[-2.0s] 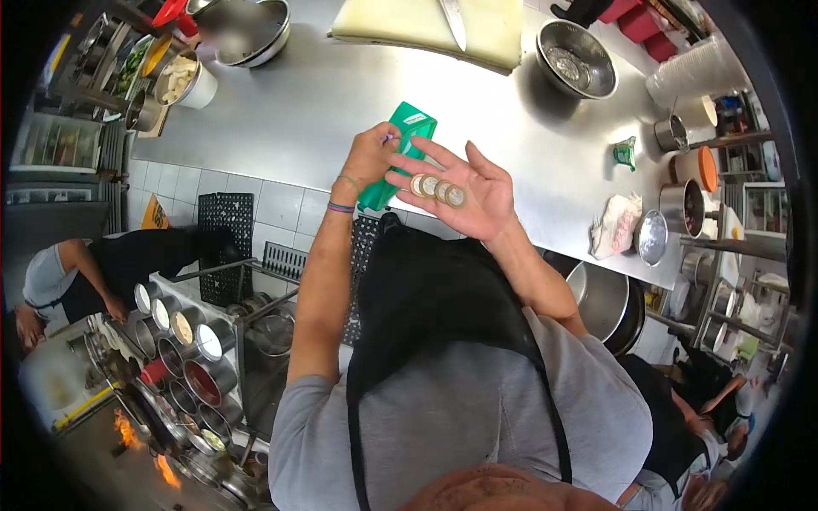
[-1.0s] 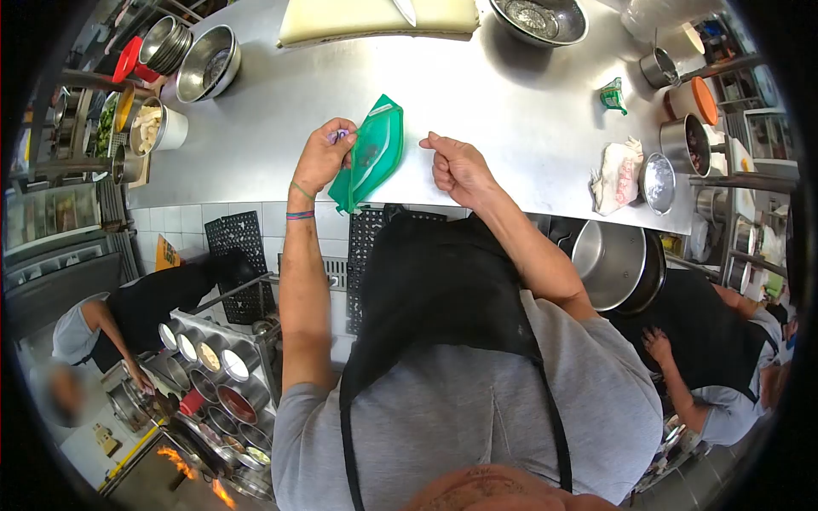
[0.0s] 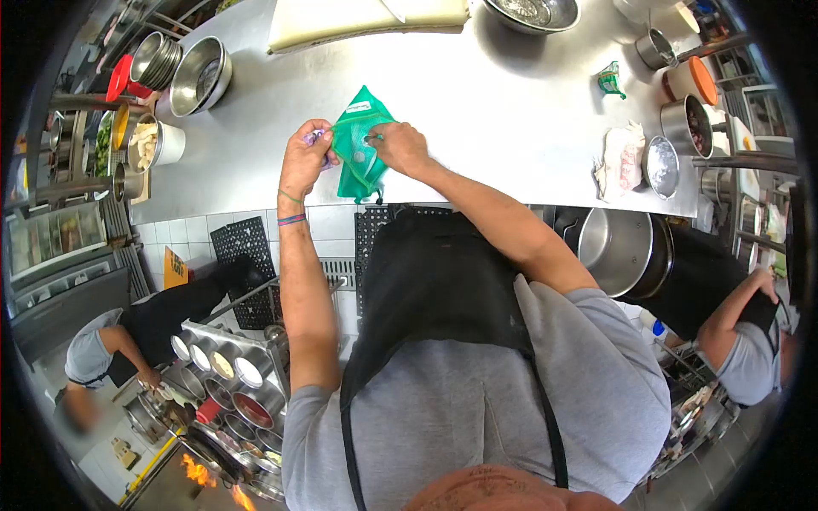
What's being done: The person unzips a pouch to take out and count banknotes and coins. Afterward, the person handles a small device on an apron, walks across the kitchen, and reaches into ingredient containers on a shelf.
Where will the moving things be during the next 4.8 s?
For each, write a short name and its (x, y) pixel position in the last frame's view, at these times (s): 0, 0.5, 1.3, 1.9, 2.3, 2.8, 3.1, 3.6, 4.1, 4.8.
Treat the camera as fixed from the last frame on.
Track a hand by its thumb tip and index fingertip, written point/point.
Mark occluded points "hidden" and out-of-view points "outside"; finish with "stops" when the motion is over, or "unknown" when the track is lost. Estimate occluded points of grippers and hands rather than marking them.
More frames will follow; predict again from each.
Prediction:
folded purple banknotes: (317, 138) (329, 141) (330, 147) (317, 147) (326, 147) (323, 145) (321, 143) (338, 133) (335, 134) (333, 136)
left hand: (333, 132)/(334, 129) (347, 138)/(348, 137) (347, 145)/(349, 144) (335, 143)/(336, 142) (343, 145)/(344, 143) (341, 142)/(341, 140) (338, 138)/(340, 135) (354, 135)/(354, 130) (346, 136)/(347, 132) (345, 135)/(346, 131)
right hand: (370, 141)/(375, 137) (387, 134)/(383, 137) (379, 158)/(376, 156) (374, 154)/(374, 147) (367, 140)/(372, 135) (411, 139)/(413, 150) (372, 161)/(378, 156) (371, 157)/(373, 142) (368, 157)/(373, 148) (392, 117)/(398, 134)

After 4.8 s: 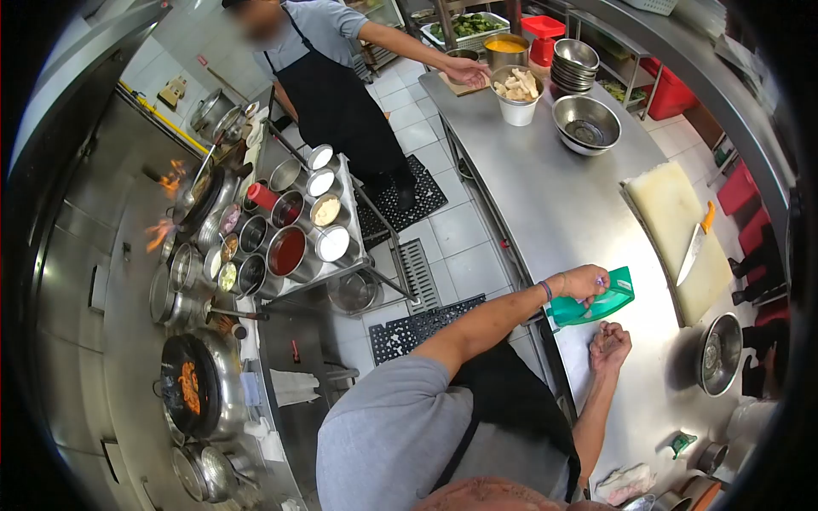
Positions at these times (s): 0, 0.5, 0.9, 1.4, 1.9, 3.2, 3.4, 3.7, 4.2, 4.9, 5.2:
green zip pouch: (596, 300) (593, 298) (593, 294) (588, 294) (587, 294) (605, 311) (606, 311) (617, 314) (615, 311) (604, 294) (604, 294)
folded purple banknotes: (599, 282) (599, 274) (596, 273) (592, 271) (592, 277) (605, 286) (601, 286) (571, 300) (556, 306) (534, 303) (494, 303)
left hand: (604, 293)/(605, 291) (604, 285)/(605, 285) (602, 284)/(604, 284) (598, 285)/(600, 284) (596, 290)/(596, 289) (607, 297)/(609, 297) (607, 294)/(607, 294) (587, 286)/(592, 289) (571, 290)/(581, 287) (549, 285)/(554, 291) (504, 281)/(513, 289)
right hand: (623, 320)/(614, 330) (592, 315)/(599, 317) (612, 324)/(611, 333) (610, 338)/(608, 340) (584, 298)/(585, 297) (594, 298)/(590, 301) (595, 299)/(594, 306) (612, 307)/(613, 304) (609, 310)/(609, 302) (613, 317)/(606, 323) (622, 326)/(617, 333)

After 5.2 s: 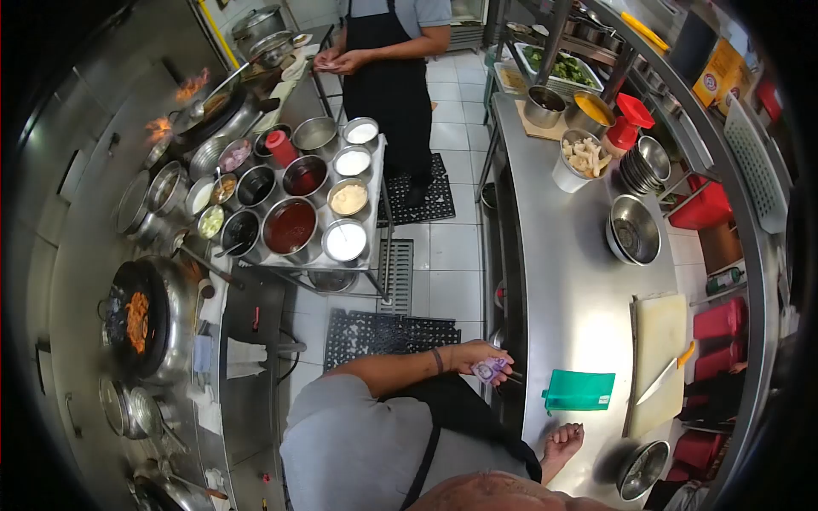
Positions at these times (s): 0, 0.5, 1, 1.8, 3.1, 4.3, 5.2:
folded purple banknotes: (489, 369) (414, 407) hidden hidden (322, 317) (312, 335) (310, 333)
left hand: (507, 354)/(511, 363) (424, 387)/(434, 396) (289, 327)/(291, 330) (263, 309)/(261, 310) (329, 298)/(337, 310) (323, 325)/(327, 339) (322, 325)/(325, 337)
right hand: (583, 424)/(577, 429) (525, 401)/(518, 399) (496, 375)/(485, 390) (393, 361)/(383, 373) (396, 369)/(383, 377) (382, 365)/(371, 372) (378, 369)/(367, 375)

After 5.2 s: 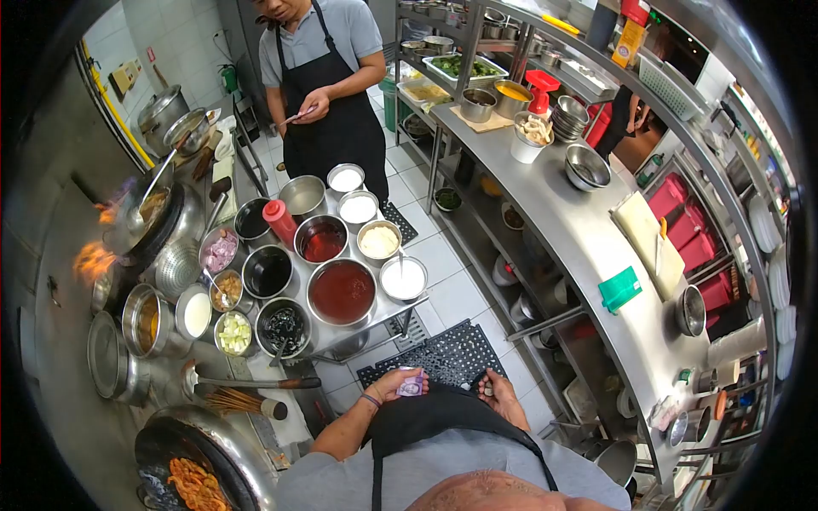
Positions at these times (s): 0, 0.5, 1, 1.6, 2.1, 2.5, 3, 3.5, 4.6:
folded purple banknotes: (410, 383) (427, 358) (443, 377) (440, 373) (433, 367) (435, 367) (433, 365) (427, 363) (545, 353)
handful of coins: hidden hidden (509, 339) (526, 335) (524, 344) (524, 349) (516, 349) hidden (550, 363)
left hand: (419, 368)/(426, 378) (427, 335)/(437, 342) (446, 350)/(458, 362) (443, 346)/(453, 355) (433, 337)/(448, 346) (436, 340)/(451, 350) (434, 338)/(448, 348) (422, 340)/(434, 343) (552, 336)/(562, 343)
right hand: (490, 369)/(485, 379) (502, 347)/(494, 346) (530, 322)/(508, 319) (548, 316)/(522, 296) (541, 356)/(518, 300) (564, 320)/(524, 300) (557, 316)/(516, 299) (488, 344)/(480, 349) (560, 376)/(552, 383)

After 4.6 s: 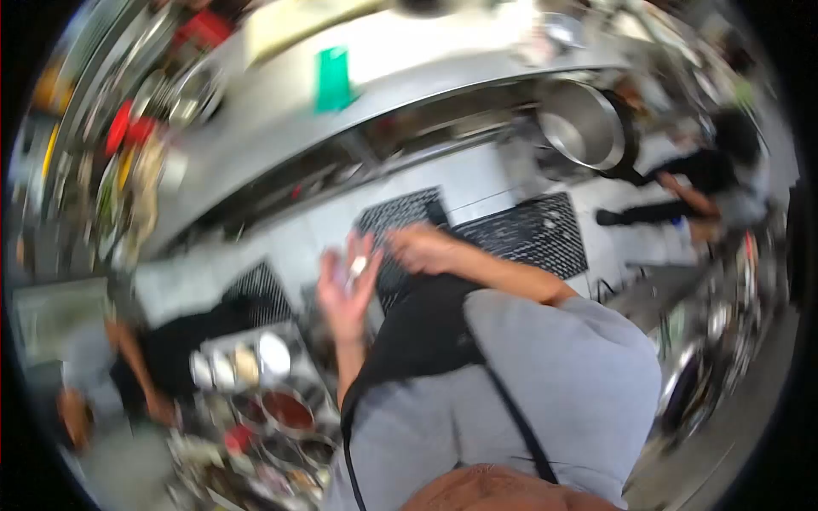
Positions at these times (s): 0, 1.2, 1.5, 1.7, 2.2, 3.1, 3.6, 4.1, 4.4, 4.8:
folded purple banknotes: (341, 273) (323, 171) (299, 203) (289, 222) (285, 237) (322, 227) (326, 227) (323, 226) (322, 226) (318, 248)
handful of coins: (358, 266) (341, 173) (337, 151) (332, 163) (313, 182) (347, 175) (352, 163) (365, 166) hidden hidden
left hand: (324, 258)/(334, 249) (300, 168)/(309, 150) (279, 195)/(287, 181) (272, 214)/(277, 202) (267, 228)/(273, 218) (300, 214)/(318, 207) (306, 214)/(322, 205) (299, 218)/(306, 198) (331, 226)/(309, 202) (304, 238)/(307, 226)
right hand: (389, 234)/(395, 246) (331, 162)/(337, 160) (328, 141)/(332, 153) (322, 153)/(311, 165) (302, 166)/(292, 174) (334, 156)/(326, 167) (335, 150)/(314, 163) (352, 150)/(352, 161) (417, 172)/(432, 185) (465, 212)/(458, 218)

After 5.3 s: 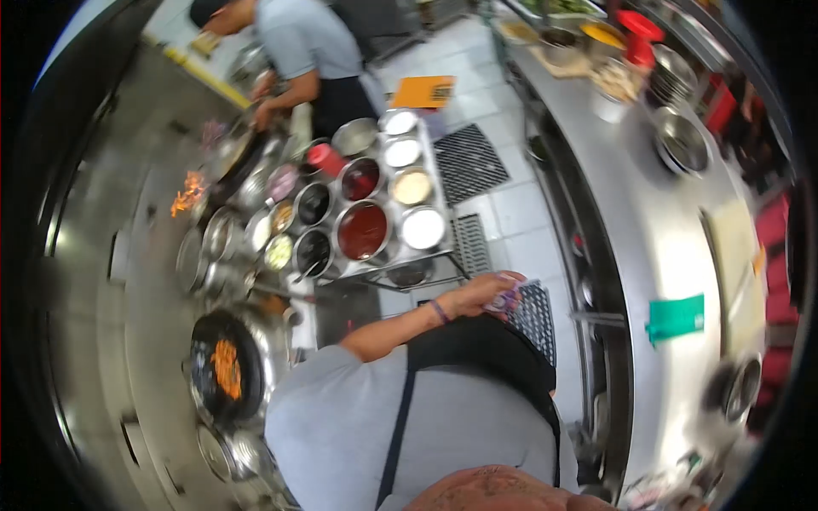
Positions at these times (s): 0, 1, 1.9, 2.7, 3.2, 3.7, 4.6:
folded purple banknotes: (506, 300) (516, 314) (539, 338) (595, 414) (598, 423) stops
left hand: (515, 282)/(523, 281) (526, 298)/(534, 298) (557, 328)/(562, 327) (610, 416)/(611, 419) (613, 426)/(613, 427) (612, 420)/(613, 417) (615, 423)/(615, 421)

